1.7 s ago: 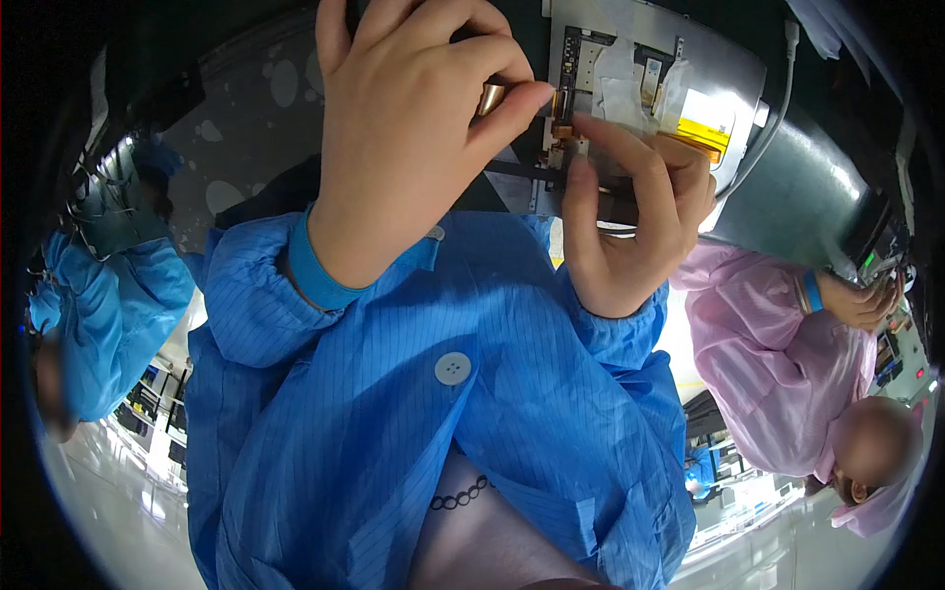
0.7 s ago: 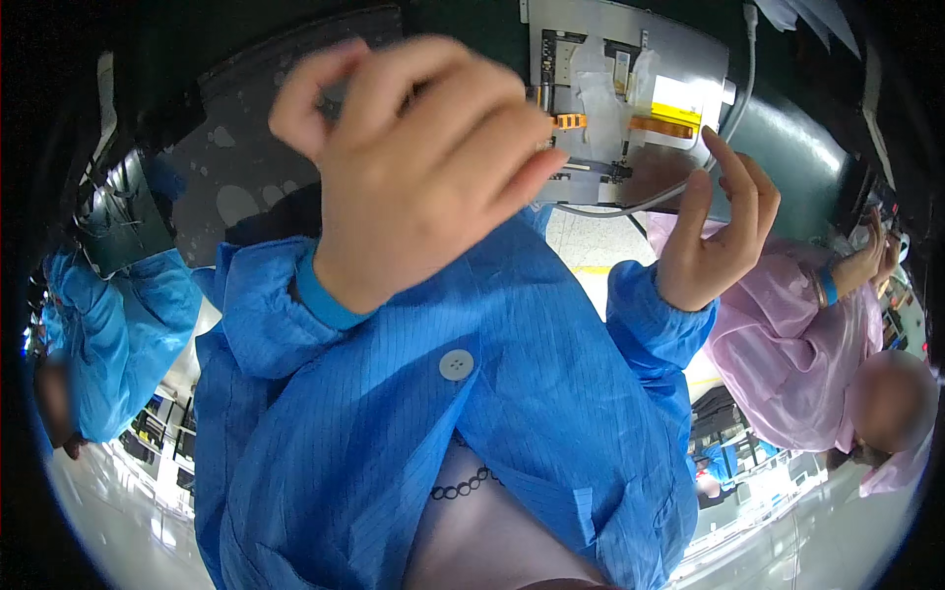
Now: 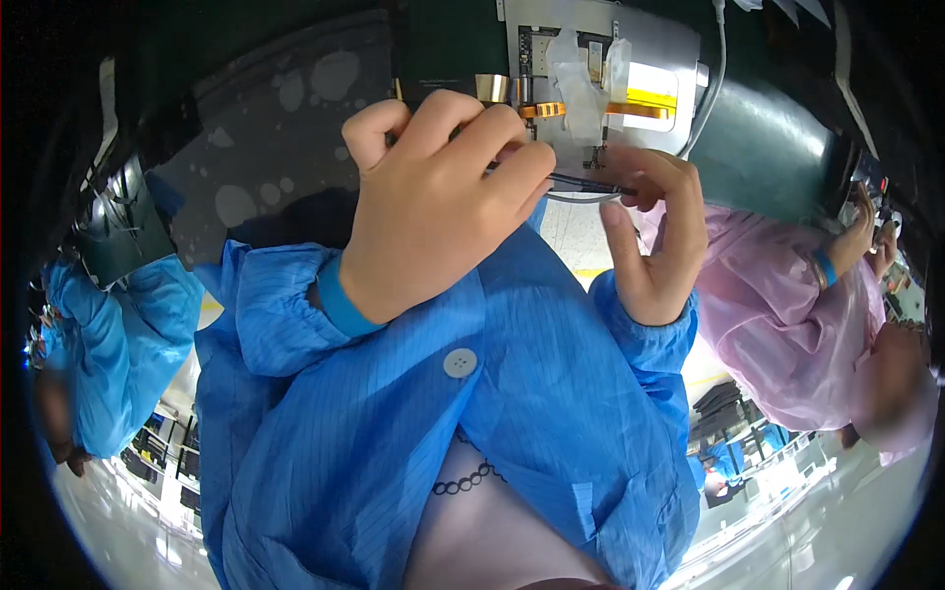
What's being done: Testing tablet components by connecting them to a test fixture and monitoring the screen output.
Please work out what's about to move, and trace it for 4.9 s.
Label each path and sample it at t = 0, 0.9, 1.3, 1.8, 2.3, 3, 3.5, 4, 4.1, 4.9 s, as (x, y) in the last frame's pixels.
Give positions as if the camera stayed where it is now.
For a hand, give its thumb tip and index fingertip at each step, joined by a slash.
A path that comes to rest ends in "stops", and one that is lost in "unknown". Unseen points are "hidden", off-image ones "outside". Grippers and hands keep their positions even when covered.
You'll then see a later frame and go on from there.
narrow silver-gray flex cable: (569, 183) (530, 120) (521, 119) (518, 118) (517, 118) (520, 118) (522, 115) (522, 123) (518, 114) (521, 124)
left hand: (526, 182)/(536, 155) (496, 135)/(506, 108) (483, 130)/(491, 102) (486, 133)/(499, 104) (486, 137)/(497, 108) (479, 137)/(477, 118) (508, 120)/(491, 108) (483, 118)/(484, 106) (530, 111)/(508, 108) (495, 138)/(506, 108)
right hand: (598, 204)/(622, 159) (586, 142)/(594, 103) (568, 152)/(560, 114) (571, 157)/(558, 112) (570, 158)/(556, 111) (572, 156)/(560, 112) (580, 164)/(560, 124) (577, 175)/(552, 117) (586, 169)/(551, 117) (692, 127)/(680, 84)

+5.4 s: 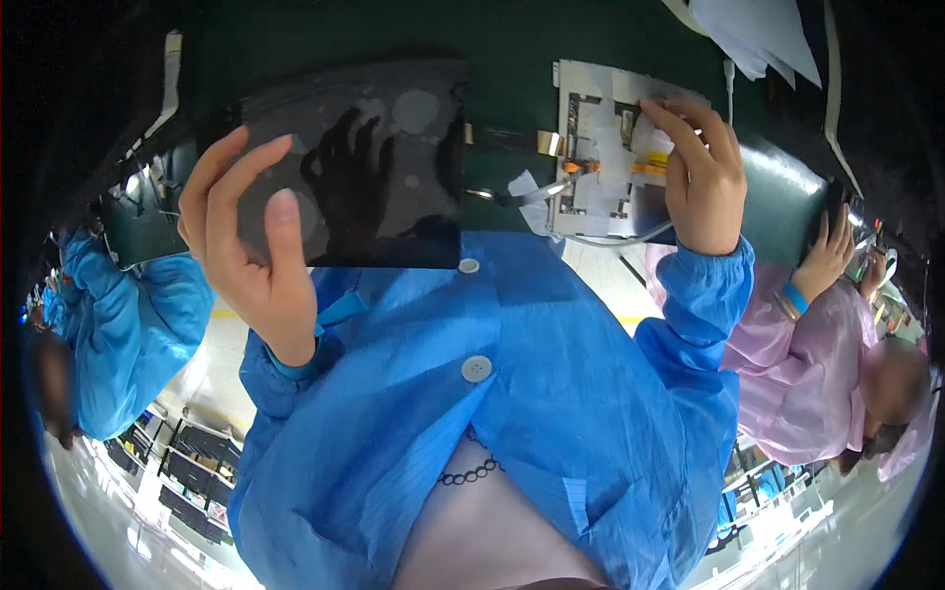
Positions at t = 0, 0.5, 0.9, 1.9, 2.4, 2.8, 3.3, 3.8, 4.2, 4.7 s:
left hand: (290, 190)/(284, 148) (212, 209)/(210, 186) (222, 204)/(220, 178) (206, 179)/(206, 133) (210, 176)/(209, 132) (196, 181)/(198, 133) (183, 196)/(168, 144) (365, 236)/(248, 130) (369, 198)/(173, 111) unknown
right hand: (682, 150)/(655, 109) (699, 148)/(670, 108) (710, 149)/(684, 110) (701, 208)/(708, 176) (694, 215)/(703, 186) (470, 279)/(515, 228) (507, 259)/(540, 220) (659, 330)/(736, 307) (702, 302)/(764, 298) (797, 416)/(829, 472)

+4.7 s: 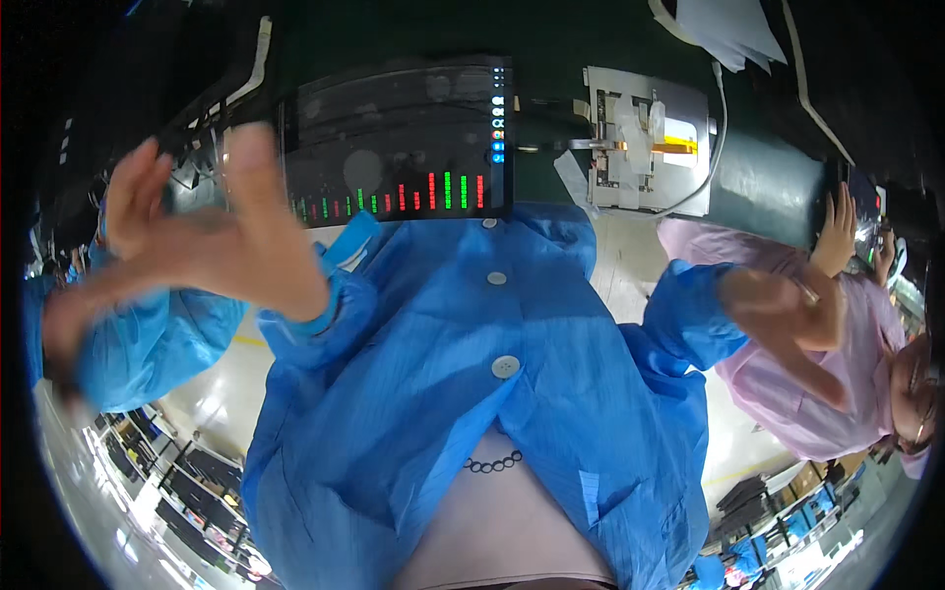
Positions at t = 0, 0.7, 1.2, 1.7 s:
left hand: (271, 127)/(62, 292) (225, 244)/(124, 376) (453, 134)/(292, 106) (334, 117)/(151, 164)
right hand: (824, 317)/(875, 388) (833, 134)/(866, 142) (800, 115)/(855, 126) (792, 113)/(870, 162)

